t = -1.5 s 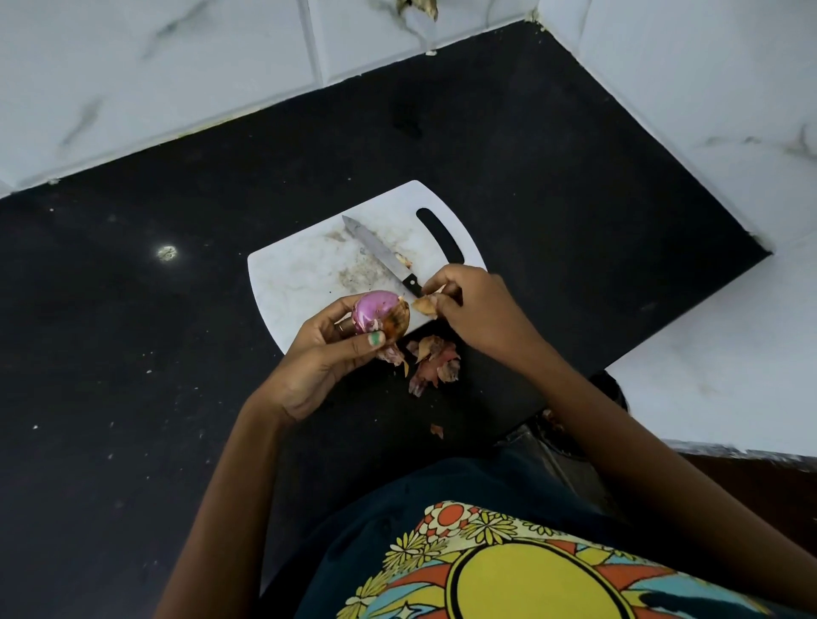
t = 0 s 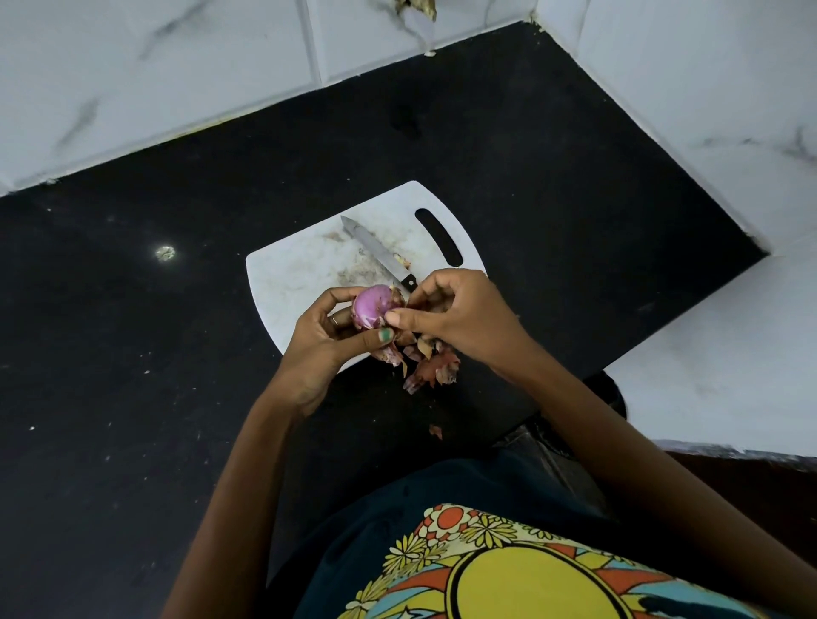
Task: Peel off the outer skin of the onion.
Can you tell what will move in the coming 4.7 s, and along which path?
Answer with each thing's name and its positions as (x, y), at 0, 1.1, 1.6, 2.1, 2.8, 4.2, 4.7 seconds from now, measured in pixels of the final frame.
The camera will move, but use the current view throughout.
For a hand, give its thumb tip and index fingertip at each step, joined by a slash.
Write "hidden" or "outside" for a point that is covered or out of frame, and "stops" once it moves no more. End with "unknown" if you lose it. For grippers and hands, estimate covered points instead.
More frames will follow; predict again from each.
red onion: (377, 310) (369, 300) (373, 305) (385, 306) (391, 310) stops
left hand: (389, 342)/(378, 298) (362, 306)/(384, 293) (369, 314)/(390, 298) (388, 320)/(392, 300) (383, 314)/(399, 311) (392, 324)/(389, 312) (392, 318)/(390, 306)
right hand: (388, 317)/(406, 309) (416, 303)/(423, 304) (423, 313)/(407, 292) (394, 327)/(401, 294) (396, 335)/(404, 295) (416, 322)/(408, 298) (413, 323)/(419, 319)

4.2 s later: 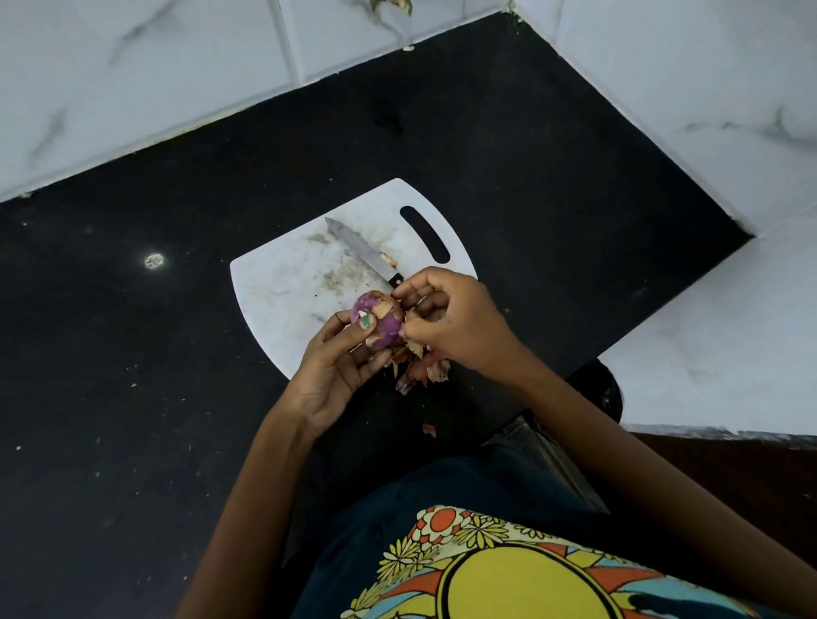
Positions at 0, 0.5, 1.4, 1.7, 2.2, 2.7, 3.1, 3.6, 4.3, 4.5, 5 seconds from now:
red onion: (378, 318) (377, 315) (391, 320) (388, 324) (396, 330) (394, 321) (397, 323) (394, 323) (383, 313) (382, 311) (388, 314)
left hand: (376, 326)/(376, 313) (377, 320)/(377, 306) (380, 326)/(396, 315) (386, 339)/(395, 319) (389, 337)/(404, 314) (396, 334)/(401, 302) (396, 332)/(403, 304) (392, 329)/(400, 305) (393, 326)/(382, 295) (398, 322)/(380, 295) (385, 320)/(390, 291)
right hand: (403, 322)/(394, 299) (400, 323)/(406, 318) (398, 332)/(406, 307) (422, 320)/(416, 308) (443, 297)/(432, 298) (399, 325)/(403, 297) (422, 308)/(410, 296) (399, 331)/(405, 305) (403, 311)/(408, 305) (406, 305)/(410, 307) (419, 292)/(421, 295)

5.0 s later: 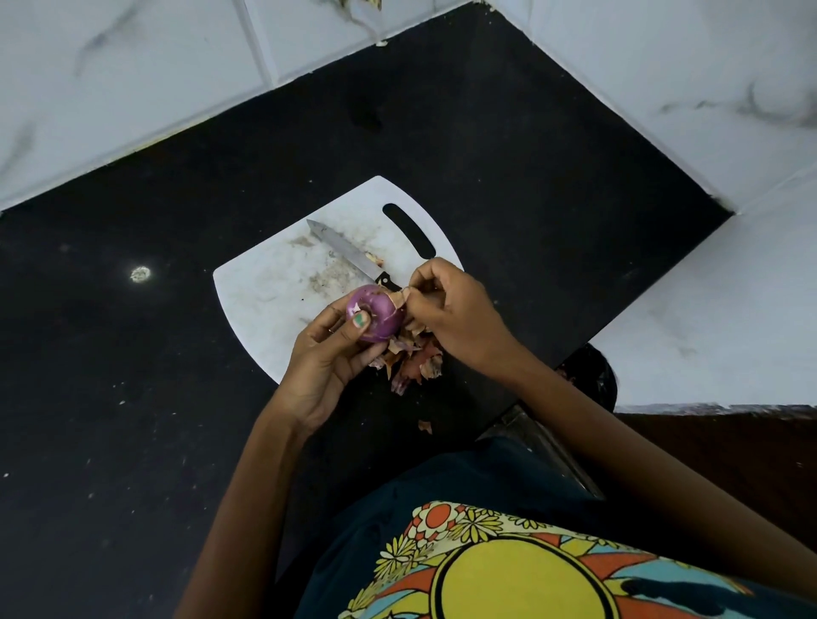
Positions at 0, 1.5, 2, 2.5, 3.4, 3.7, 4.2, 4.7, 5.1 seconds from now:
red onion: (375, 313) (379, 325) (361, 328) (370, 328) (365, 332) (370, 328) (370, 326) (374, 320) (367, 319)
left hand: (371, 320)/(376, 290) (364, 328)/(387, 295) (342, 290)/(384, 292) (347, 288)/(386, 309) (327, 287)/(389, 304) (335, 287)/(391, 301) (351, 304)/(387, 302) (356, 298)/(383, 286) (346, 294)/(379, 287)
right hand: (405, 289)/(407, 292) (412, 310)/(402, 305) (385, 299)/(396, 317) (389, 320)/(393, 316) (404, 309)/(393, 304) (366, 338)/(379, 315) (373, 327)/(377, 320) (380, 312)/(380, 310) (394, 306)/(390, 304)

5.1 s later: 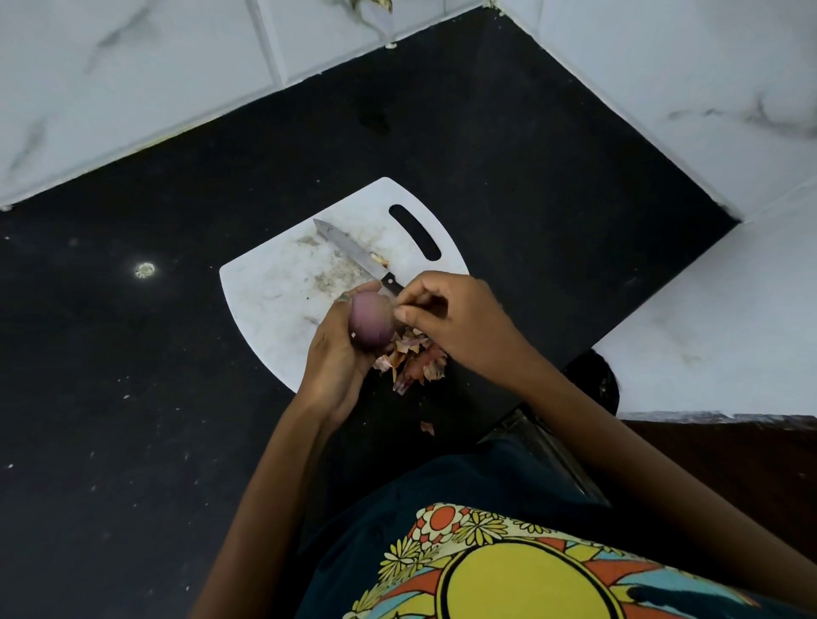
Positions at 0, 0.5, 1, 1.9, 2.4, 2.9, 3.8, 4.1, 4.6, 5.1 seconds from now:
left hand: (351, 294)/(384, 288) (357, 292)/(391, 286) (366, 294)/(390, 288) (354, 294)/(381, 278) (369, 283)/(390, 279) (365, 295)/(391, 279) (360, 292)/(379, 272) (365, 295)/(380, 273) (368, 299)/(379, 272) (362, 287)/(380, 276)
right hand: (399, 307)/(395, 305) (385, 317)/(389, 314) (396, 319)/(396, 320) (371, 323)/(379, 300) (386, 297)/(386, 279) (407, 304)/(399, 289) (384, 306)/(390, 288) (395, 306)/(392, 292) (389, 308)/(396, 296) (401, 295)/(393, 287)

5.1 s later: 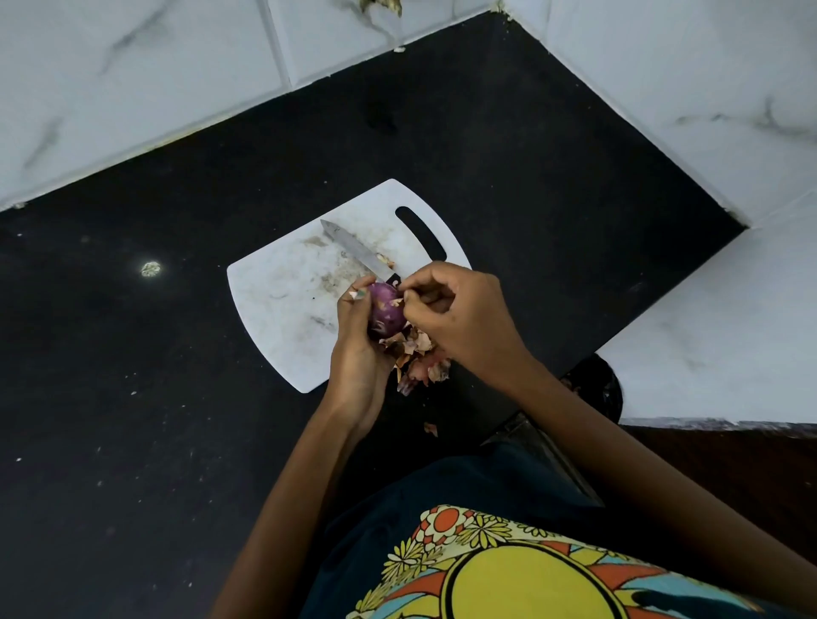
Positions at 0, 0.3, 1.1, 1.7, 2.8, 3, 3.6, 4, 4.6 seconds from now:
red onion: (386, 310) (382, 306) (370, 312) (374, 312) (373, 317) (369, 315) (381, 307) (389, 305) (387, 300)
left hand: (369, 288)/(387, 277) (384, 283)/(387, 272) (346, 273)/(403, 286) (353, 274)/(411, 283) (356, 278)/(397, 293) (349, 284)/(387, 289) (370, 290)/(413, 299) (366, 276)/(394, 289) (367, 274)/(410, 292)
right hand: (408, 296)/(400, 288) (402, 289)/(404, 290) (403, 284)/(404, 289) (385, 314)/(388, 300) (404, 306)/(402, 300) (418, 271)/(410, 295) (399, 298)/(390, 279) (401, 295)/(396, 278) (401, 292)/(397, 281)

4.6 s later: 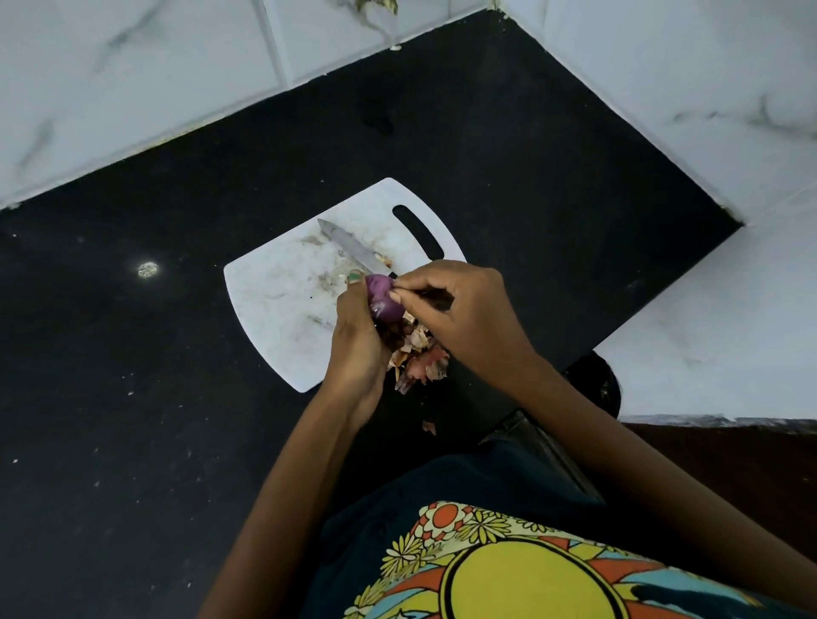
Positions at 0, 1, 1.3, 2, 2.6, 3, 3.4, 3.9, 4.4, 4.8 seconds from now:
red onion: (384, 299) (370, 309) (375, 312) (371, 314) (376, 312) (378, 306) (382, 306) (370, 307) (365, 318) (370, 321)
left hand: (363, 272)/(407, 290) (347, 269)/(408, 291) (351, 272)/(400, 293) (343, 280)/(404, 301) (355, 270)/(386, 303) (362, 272)/(383, 304) (353, 275)/(410, 283) (341, 285)/(399, 288) (330, 273)/(400, 304) (336, 270)/(404, 297)
right hand: (398, 290)/(394, 279) (378, 309)/(385, 290) (412, 273)/(417, 274) (410, 294)/(405, 292) (385, 306)/(386, 303) (388, 300)/(397, 305) (420, 288)/(419, 287) (413, 281)/(408, 270) (382, 324)/(388, 313) (381, 317)/(389, 302)

